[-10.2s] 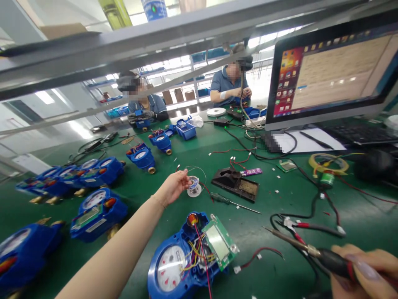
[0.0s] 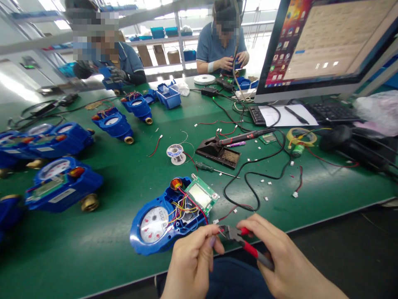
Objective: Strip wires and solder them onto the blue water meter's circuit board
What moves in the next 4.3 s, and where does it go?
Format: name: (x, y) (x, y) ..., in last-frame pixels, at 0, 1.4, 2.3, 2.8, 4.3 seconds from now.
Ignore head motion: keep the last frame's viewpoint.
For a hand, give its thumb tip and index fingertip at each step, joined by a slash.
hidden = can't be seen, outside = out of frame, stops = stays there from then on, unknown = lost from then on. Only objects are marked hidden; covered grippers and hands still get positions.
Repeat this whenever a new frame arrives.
red-handled wire cutters: (246, 242) (234, 264) (259, 256) (256, 249) (269, 232)
left hand: (212, 235)/(225, 234) (193, 218)/(199, 254) (223, 221)/(224, 248) (233, 230)/(232, 256) (193, 203)/(195, 235)
right hand: (261, 255)/(239, 234) (220, 298)/(220, 267) (267, 284)/(234, 236) (269, 269)/(238, 235) (254, 270)/(251, 247)

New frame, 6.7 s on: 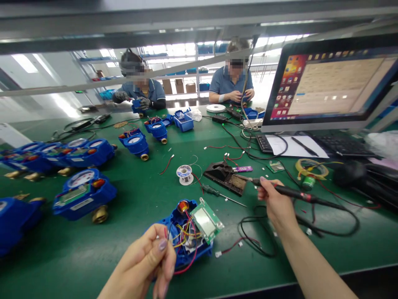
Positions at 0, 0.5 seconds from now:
black soldering iron: (283, 190) (291, 209)
red and black lead wires: (182, 267) (191, 248)
left hand: (176, 232)/(168, 244) (180, 231)/(177, 235)
right hand: (260, 179)/(262, 186) (272, 194)/(278, 197)

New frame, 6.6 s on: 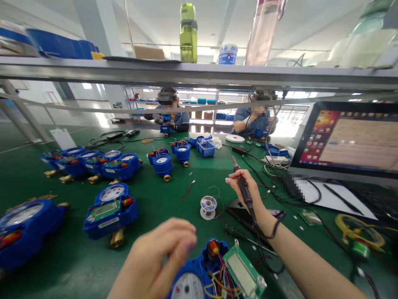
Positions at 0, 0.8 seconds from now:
black soldering iron: (244, 189) (335, 243)
right hand: (229, 180)/(234, 178) (306, 212)/(312, 214)

